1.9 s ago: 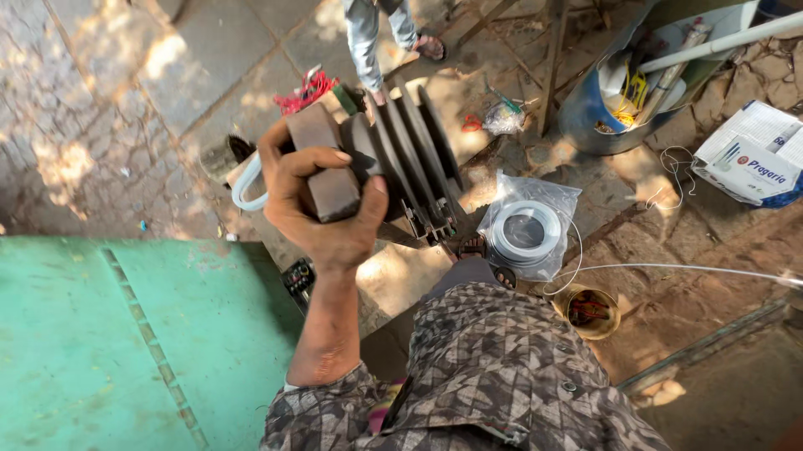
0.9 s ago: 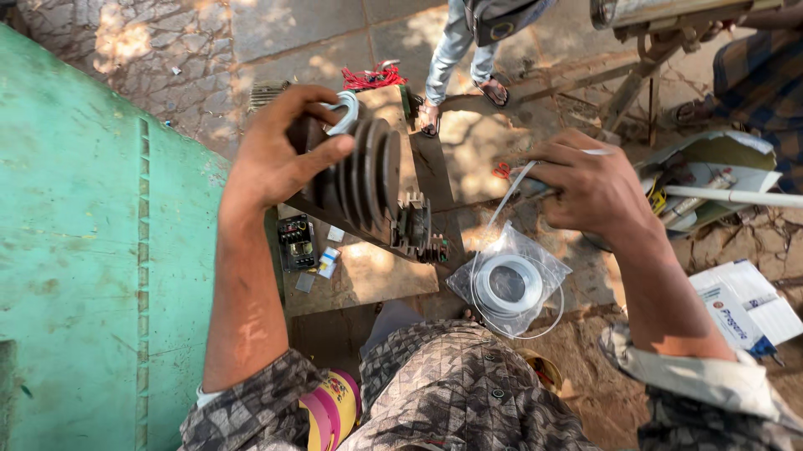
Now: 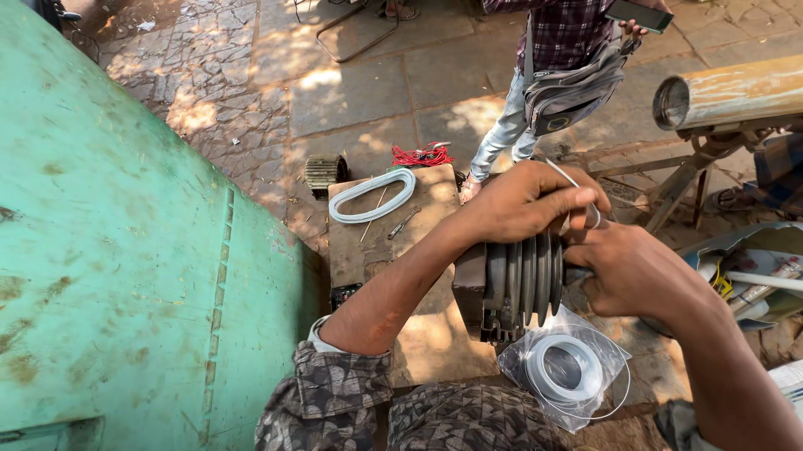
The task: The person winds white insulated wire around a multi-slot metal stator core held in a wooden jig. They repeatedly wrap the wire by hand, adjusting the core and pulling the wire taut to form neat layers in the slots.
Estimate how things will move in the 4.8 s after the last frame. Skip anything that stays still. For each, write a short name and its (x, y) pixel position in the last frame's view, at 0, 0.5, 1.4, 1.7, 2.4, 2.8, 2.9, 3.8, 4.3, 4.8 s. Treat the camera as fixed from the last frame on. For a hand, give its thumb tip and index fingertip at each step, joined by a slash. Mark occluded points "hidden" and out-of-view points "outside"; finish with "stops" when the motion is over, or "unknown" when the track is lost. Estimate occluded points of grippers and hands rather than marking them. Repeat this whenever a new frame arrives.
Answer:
white insulated wire: (587, 203) (589, 220) (586, 197) (584, 198) (472, 156) (484, 215) (490, 207) (502, 304) (483, 309) (493, 309)
small dark grey gripping pad: (575, 269) (665, 221) (590, 236) (598, 230) (561, 289) (534, 295) (527, 293) hidden hidden hidden
left hand: (587, 197)/(597, 212) (593, 201)/(600, 221) (589, 179)/(594, 196) (592, 170)/(590, 199) (452, 134)/(453, 132) (455, 251)/(468, 250) (455, 256)/(468, 254) (492, 338)/(498, 324) (493, 327)/(491, 322) (497, 327)/(494, 322)
right hand: (606, 288)/(590, 271) (659, 225)/(654, 207) (599, 226)/(594, 212) (586, 224)/(592, 203) (563, 286)/(560, 277) (531, 289)/(533, 289) (526, 287)/(529, 289) (513, 314)/(527, 298) (516, 296)/(523, 277) (510, 301)/(519, 286)

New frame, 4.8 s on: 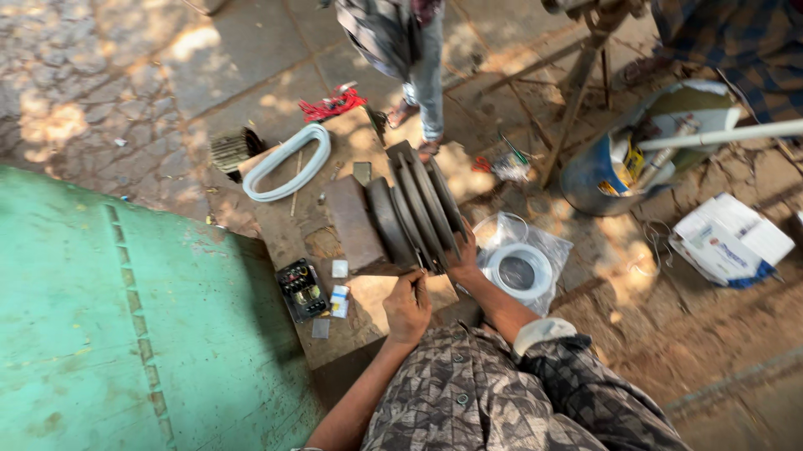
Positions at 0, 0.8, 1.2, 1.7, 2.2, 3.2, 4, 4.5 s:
white insulated wire: (420, 257) (426, 243) (428, 248) (405, 287) (355, 219) (392, 124) (392, 97) (408, 102)
small dark grey gripping pad: hidden hidden hidden hidden hidden hidden outside (429, 279)
left hand: (424, 276)/(419, 272) (431, 309)/(424, 296) (406, 262)/(396, 237) (401, 279)/(386, 242) (307, 213)/(332, 208) (351, 93)/(365, 102) (346, 78)/(361, 90) (350, 47)/(363, 61)
right hand: (439, 241)/(444, 224) (442, 248)/(441, 244) (440, 245)/(437, 236) (434, 245)/(431, 236) (445, 223)/(444, 210) (445, 222)/(445, 214) outside (434, 283)/(434, 274)

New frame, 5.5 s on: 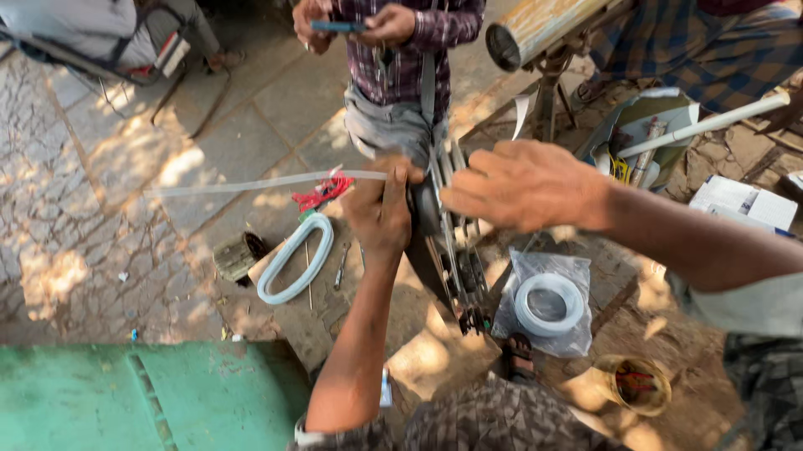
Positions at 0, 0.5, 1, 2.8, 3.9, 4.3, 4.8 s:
white insulated wire: (437, 188) (436, 227) (442, 183) (459, 201) (453, 215) (459, 219) (457, 228)
left hand: (397, 165)/(410, 173) (403, 199)/(415, 210) (410, 157)/(423, 164) (428, 184)/(441, 193) (412, 202)/(427, 207) (443, 230)/(419, 197) (439, 234)/(428, 206)
right hand: (478, 210)/(446, 199) (470, 241)/(461, 231) (510, 233)/(501, 223) (493, 94)/(467, 79) (476, 310)/(469, 301) (471, 313)/(467, 302) (469, 316)/(469, 309)

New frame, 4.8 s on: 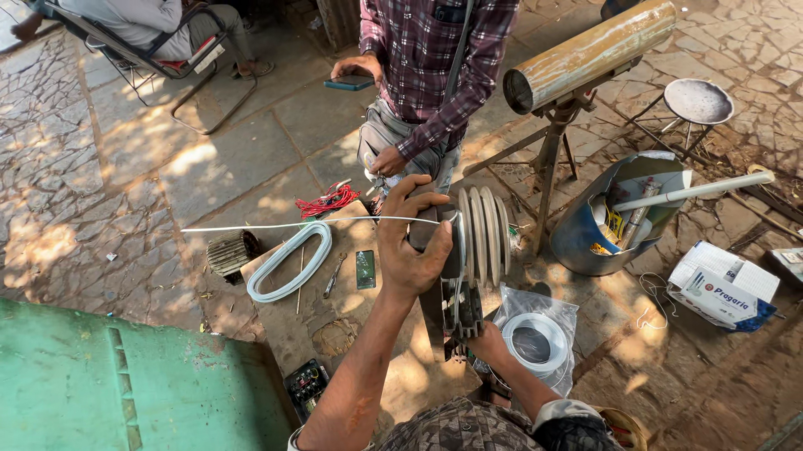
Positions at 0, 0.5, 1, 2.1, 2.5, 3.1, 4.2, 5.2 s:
white insulated wire: (459, 238) (432, 211) (439, 211) (430, 223) (427, 227) stops
small dark grey gripping pad: hidden hidden hidden (506, 292) (459, 292) (450, 303) stops
left hand: (449, 225)/(441, 199) (420, 195)/(409, 174) (426, 211)/(425, 185) (415, 231)/(418, 198) (414, 230)/(414, 191) (411, 234)/(410, 199) stops
right hand: (458, 333)/(459, 326) (460, 320)/(460, 320) (461, 323)/(464, 320) (503, 287)/(501, 283) (460, 300)/(452, 279) (444, 304)/(441, 294) (447, 300)/(448, 292) (444, 303)/(447, 298)

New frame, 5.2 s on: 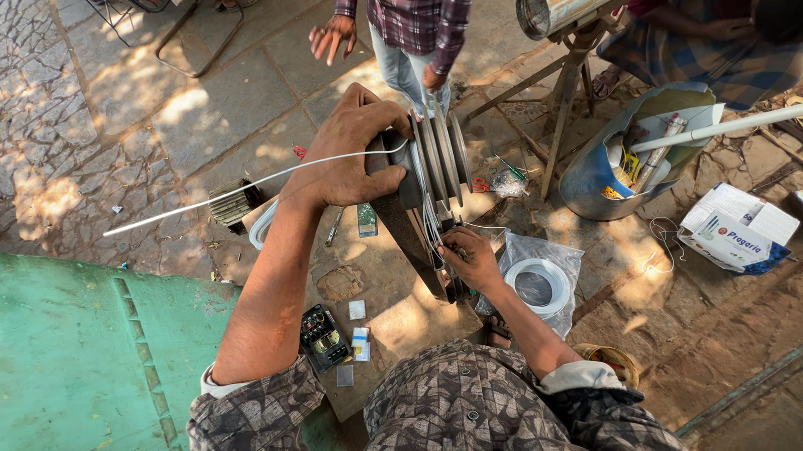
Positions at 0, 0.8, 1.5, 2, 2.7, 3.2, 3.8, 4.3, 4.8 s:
white insulated wire: (419, 173) (410, 192) (419, 199) (419, 203) (428, 188) (414, 168) (432, 144) (429, 127) (411, 196)
small dark grey gripping pad: (454, 249) (463, 243) (469, 218) (473, 199) hidden hidden (420, 51) (486, 289) hidden
left hand: (396, 179)/(401, 137) (394, 199)/(400, 151) (412, 217)/(418, 167) (409, 214)/(406, 170) (419, 151)/(405, 116) (401, 133)/(390, 98) (411, 136)/(399, 100) (410, 108)/(400, 71) (410, 160)/(404, 124)
right hand: (442, 252)/(445, 247) (460, 242)/(461, 236) (460, 165)/(454, 166) (485, 175)/(470, 186) (455, 194)/(453, 192) (463, 258)/(453, 247) (425, 70)/(417, 61) (495, 297)/(496, 293) (443, 253)/(439, 244)

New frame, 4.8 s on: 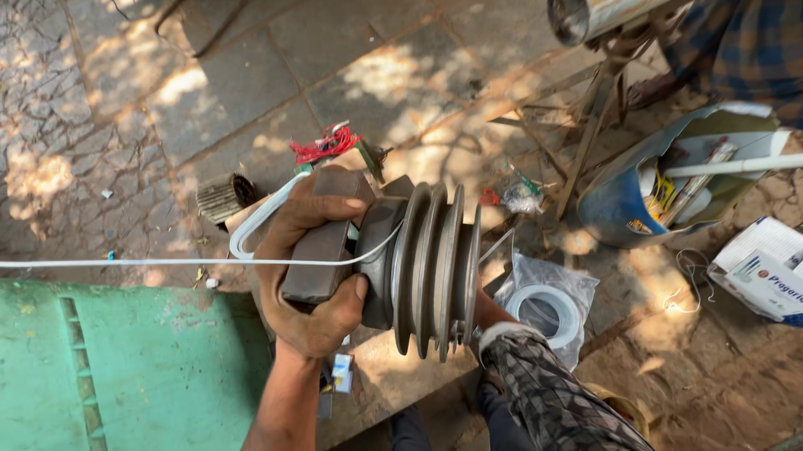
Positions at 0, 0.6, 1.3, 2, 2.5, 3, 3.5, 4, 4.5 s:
white insulated wire: (399, 244) (430, 200) (413, 179) (427, 185) (443, 235) (427, 230) (407, 194) (423, 239) (440, 223)
small dark grey gripping pad: hidden hidden hidden (473, 401) (461, 266) (445, 99) (459, 422) (462, 263) (466, 31)
left hand: (365, 275)/(359, 214) (393, 205)/(376, 147) (380, 174)/(355, 116) (386, 196)/(366, 130) (380, 266)/(365, 200) (390, 252)/(377, 184) (359, 200)/(343, 139) (370, 277)/(360, 207) (401, 230)/(392, 164)
right hand: (441, 292)/(438, 279) (516, 187)/(487, 154) (508, 367)/(472, 344) (489, 380)/(491, 364) (468, 311)/(473, 299) (456, 119)/(438, 99) (484, 407)/(486, 393) (459, 305)/(461, 293) (489, 90)/(461, 74)

